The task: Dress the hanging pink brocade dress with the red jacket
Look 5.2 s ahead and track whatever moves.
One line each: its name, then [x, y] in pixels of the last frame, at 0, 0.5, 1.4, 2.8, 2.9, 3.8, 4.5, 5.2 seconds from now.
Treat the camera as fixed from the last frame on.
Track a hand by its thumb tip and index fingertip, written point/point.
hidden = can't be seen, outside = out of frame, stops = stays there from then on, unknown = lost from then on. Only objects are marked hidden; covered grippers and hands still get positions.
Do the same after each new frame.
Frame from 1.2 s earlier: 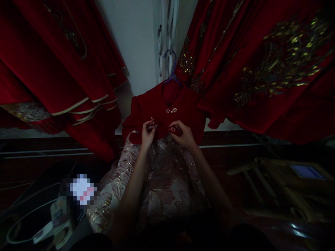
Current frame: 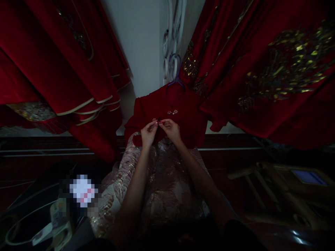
left hand: [158, 125]/[157, 121] [158, 125]/[157, 122] [158, 127]/[157, 124] [164, 142]/[164, 140] [164, 141]/[163, 139] [165, 141]/[164, 138] [164, 138]/[165, 136] [165, 141]/[166, 138]
right hand: [161, 124]/[161, 122] [161, 124]/[161, 122] [163, 124]/[162, 120] [171, 142]/[173, 139] [172, 141]/[172, 139] [170, 142]/[165, 137] [167, 137]/[165, 131] [169, 140]/[166, 134]

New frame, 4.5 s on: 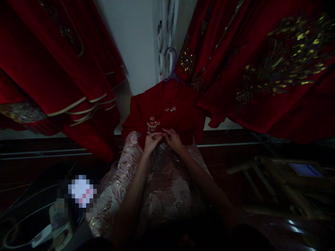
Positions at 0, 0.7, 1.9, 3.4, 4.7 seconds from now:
left hand: [162, 136]/[162, 134] [162, 139]/[163, 136] [162, 140]/[163, 137] [168, 140]/[167, 139] [172, 112]/[172, 106]
right hand: [165, 135]/[162, 129] [166, 138]/[163, 132] [167, 138]/[167, 135] [170, 141]/[170, 140] [177, 143]/[178, 144]

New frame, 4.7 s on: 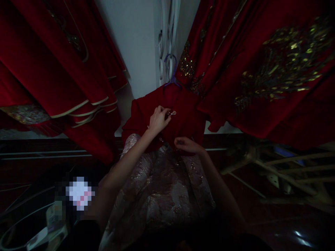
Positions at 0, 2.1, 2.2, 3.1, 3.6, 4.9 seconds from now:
red jacket: [166, 120] [167, 107] [168, 106] [139, 129] stops
pink brocade dress: [161, 183] [162, 177] [163, 175] [164, 173] [163, 177] [162, 179]
right hand: [176, 146]/[177, 147] [193, 102]/[198, 102] [195, 106]/[201, 105] [204, 102]/[200, 102] [208, 122]/[206, 124] [227, 120]/[221, 120]

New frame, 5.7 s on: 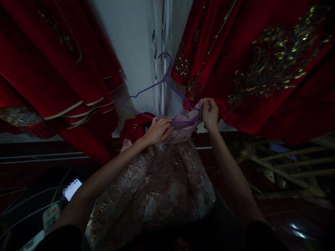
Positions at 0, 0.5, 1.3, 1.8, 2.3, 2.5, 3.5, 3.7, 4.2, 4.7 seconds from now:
red jacket: [134, 128] [134, 128] [134, 128] [134, 128] [134, 128] [134, 128] [134, 134] [134, 134] [132, 119] [140, 115]
pink brocade dress: [159, 176] [161, 173] [160, 175] [156, 175] [155, 174] [155, 174] [155, 173] [156, 173] [157, 174] [151, 184]
left hand: [170, 130]/[171, 130] [178, 124]/[176, 125] [156, 105]/[158, 106] [116, 111]/[118, 113] [126, 99]/[128, 102] [136, 95]/[136, 99] [138, 121]/[139, 116] [136, 120]/[136, 117] [137, 87]/[134, 91] [152, 89]/[150, 95]
right hand: [206, 100]/[202, 101] [205, 95]/[203, 96] [193, 92]/[190, 96] [193, 93]/[190, 96] [192, 94]/[189, 97] [191, 95]/[189, 98] [189, 95]/[187, 98] stops

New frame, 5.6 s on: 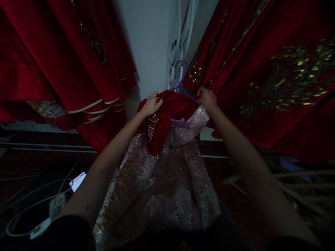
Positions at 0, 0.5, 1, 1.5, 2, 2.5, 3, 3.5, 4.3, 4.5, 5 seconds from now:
red jacket: [163, 114] [170, 116] [172, 121] [173, 119] [173, 118] [172, 118] [172, 116] [171, 118] stops
left hand: [162, 100]/[161, 103] [169, 107]/[166, 105] [169, 111]/[168, 104] [172, 126]/[172, 119] [173, 128]/[174, 125] [176, 128]/[177, 126] [176, 128]/[176, 127] [175, 132]/[178, 127] [169, 138]/[168, 138] [171, 140]/[170, 140] [161, 130]/[160, 127]
right hand: [199, 100]/[200, 97] [212, 118]/[213, 114] [175, 119]/[177, 119] [179, 121]/[181, 120] [179, 127]/[179, 122] [180, 126]/[178, 120] [180, 127]/[178, 120] [184, 140]/[184, 129] [173, 144]/[173, 139] [170, 144]/[173, 142] [174, 142]/[178, 140]

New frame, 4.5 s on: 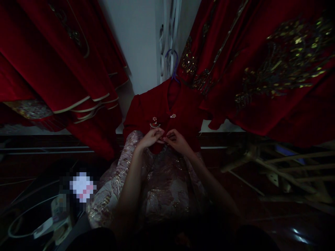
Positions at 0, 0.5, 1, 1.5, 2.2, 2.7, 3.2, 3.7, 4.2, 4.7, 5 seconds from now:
left hand: [165, 134]/[165, 134] [156, 125]/[153, 121] [159, 125]/[158, 121] [160, 123]/[158, 121] [158, 129]/[158, 127] [159, 138]/[159, 132] [159, 134]/[158, 132] [161, 136]/[158, 131] [162, 136]/[161, 133] [163, 135]/[163, 134] [164, 135]/[164, 134]
right hand: [165, 139]/[167, 136] [169, 136]/[172, 134] [165, 123]/[168, 121] [162, 121]/[163, 119] [172, 129]/[171, 126] [169, 140]/[170, 133] [169, 135]/[170, 132] [167, 132]/[168, 129] stops

